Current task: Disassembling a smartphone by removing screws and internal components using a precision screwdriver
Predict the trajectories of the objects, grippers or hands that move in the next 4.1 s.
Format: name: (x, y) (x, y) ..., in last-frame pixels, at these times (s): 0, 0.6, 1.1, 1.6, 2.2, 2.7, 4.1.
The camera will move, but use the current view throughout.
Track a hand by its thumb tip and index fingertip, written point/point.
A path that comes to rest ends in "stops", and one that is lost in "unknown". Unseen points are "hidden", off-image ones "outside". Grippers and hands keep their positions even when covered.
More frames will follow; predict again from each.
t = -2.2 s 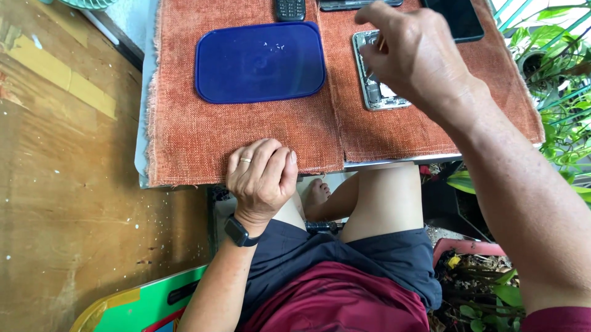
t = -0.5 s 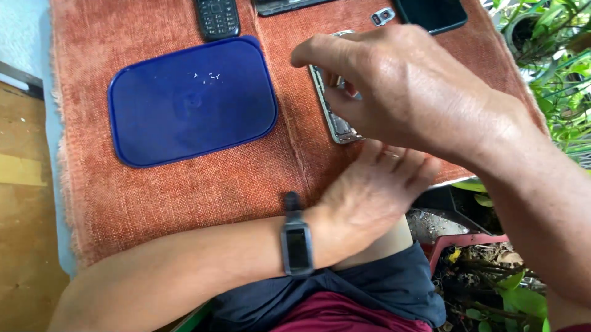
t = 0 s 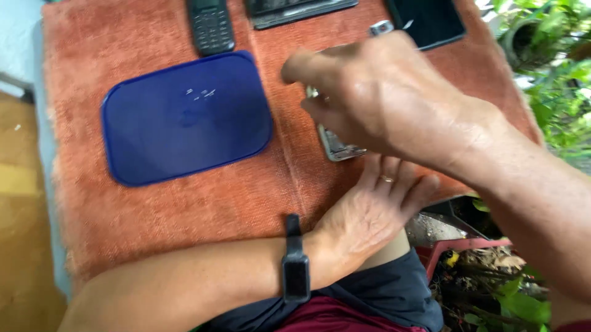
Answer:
copper-colored precision screwdriver: hidden hidden hidden (321, 98) (321, 105) (327, 86) (329, 82)
left hand: (409, 207)/(438, 174) (391, 218)/(411, 194) (398, 214)/(424, 182) (404, 215)/(426, 182) (408, 223)/(439, 196) stops
right hand: (320, 99)/(293, 80) (310, 92)/(297, 88) (328, 110)/(317, 104) (312, 94)/(292, 86) (320, 100)/(294, 97) (317, 86)/(296, 76) (317, 81)/(301, 72)

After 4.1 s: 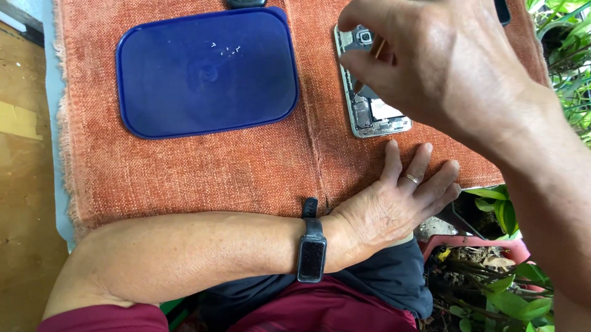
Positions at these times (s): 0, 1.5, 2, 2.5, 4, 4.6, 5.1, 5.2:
copper-colored precision screwdriver: (378, 48) hidden (372, 63) (374, 51) (375, 54) (376, 62) (370, 59) (370, 57)

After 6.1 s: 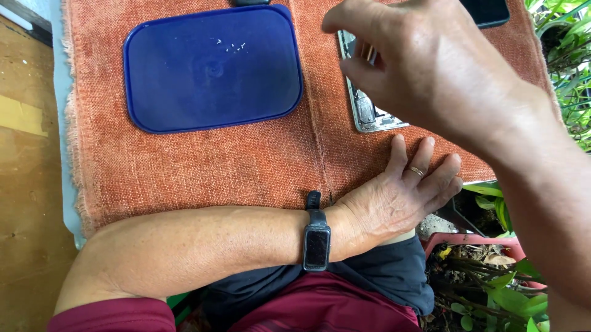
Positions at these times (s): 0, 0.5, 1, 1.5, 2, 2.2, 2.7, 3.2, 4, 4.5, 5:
copper-colored precision screwdriver: (368, 53) (374, 48) (375, 50) (368, 54) (367, 51) (379, 51) (382, 54) (379, 49) stops
left hand: (428, 206)/(460, 180) (428, 205)/(459, 180) (429, 207)/(460, 179) (431, 207)/(462, 178) (432, 206)/(461, 176) (433, 207)/(463, 178) (424, 179)/(447, 150) stops
right hand: (361, 49)/(332, 28) (360, 48)/(345, 28) (367, 54)/(332, 26) (359, 52)/(325, 26) (369, 42)/(349, 36) (376, 55)/(344, 20) (372, 49)/(345, 22) (364, 46)/(342, 16) (371, 39)/(344, 11) (364, 50)/(339, 16) (371, 40)/(343, 23)

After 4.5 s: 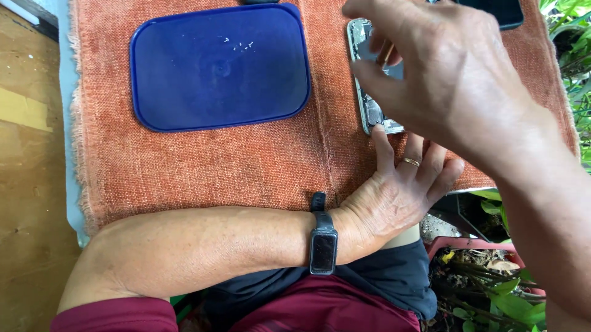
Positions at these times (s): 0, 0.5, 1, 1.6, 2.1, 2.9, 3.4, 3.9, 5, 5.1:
right hand: (375, 52)/(351, 17) (383, 43)/(355, 25) (381, 56)/(344, 26) (382, 55)/(348, 20) (379, 56)/(352, 27) (374, 51)/(346, 29) (383, 46)/(352, 14) (377, 61)/(367, 12) (382, 47)/(362, 25) (376, 43)/(366, 31)

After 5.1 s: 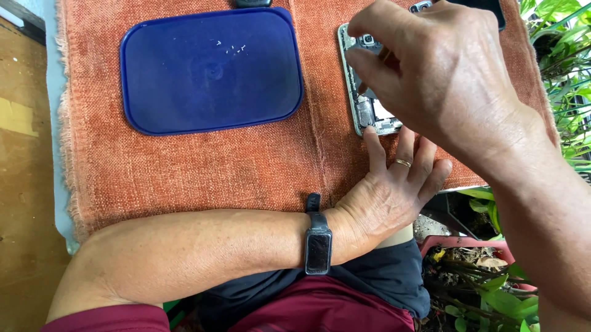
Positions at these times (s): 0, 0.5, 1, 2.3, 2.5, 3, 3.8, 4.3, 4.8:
left hand: (425, 186)/(447, 157) (423, 181)/(442, 157) (425, 181)/(443, 158) (425, 183)/(444, 157) (428, 186)/(447, 152) (444, 197)/(461, 156) (430, 179)/(445, 159) stops
right hand: (368, 46)/(358, 35) (370, 60)/(337, 33) (375, 55)/(354, 29) (363, 57)/(340, 38) (356, 63)/(335, 43) (372, 54)/(339, 16) (367, 54)/(345, 21) (367, 65)/(347, 24) (371, 65)/(342, 27)

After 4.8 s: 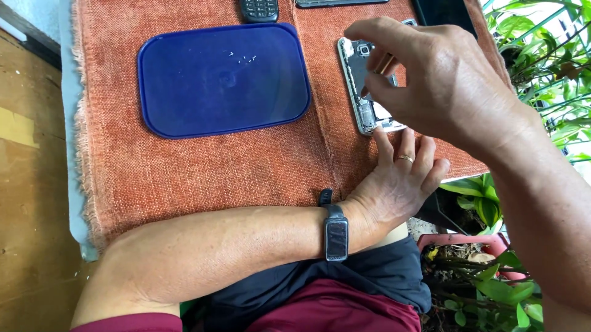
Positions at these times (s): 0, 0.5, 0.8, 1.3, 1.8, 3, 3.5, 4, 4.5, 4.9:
left hand: (426, 175)/(442, 156) (426, 176)/(442, 157) (426, 177)/(442, 158) (426, 177)/(440, 158) (427, 177)/(440, 159) (416, 195)/(448, 165) (420, 185)/(445, 161) (426, 179)/(446, 154) (429, 179)/(450, 152) (426, 183)/(450, 156)
right hand: (377, 70)/(352, 38) (375, 72)/(356, 42) (373, 74)/(348, 47) (372, 63)/(360, 37) (386, 61)/(361, 39) (378, 63)/(360, 40) (382, 59)/(364, 37) (383, 69)/(355, 41) (379, 70)/(359, 40) (392, 81)/(352, 49)

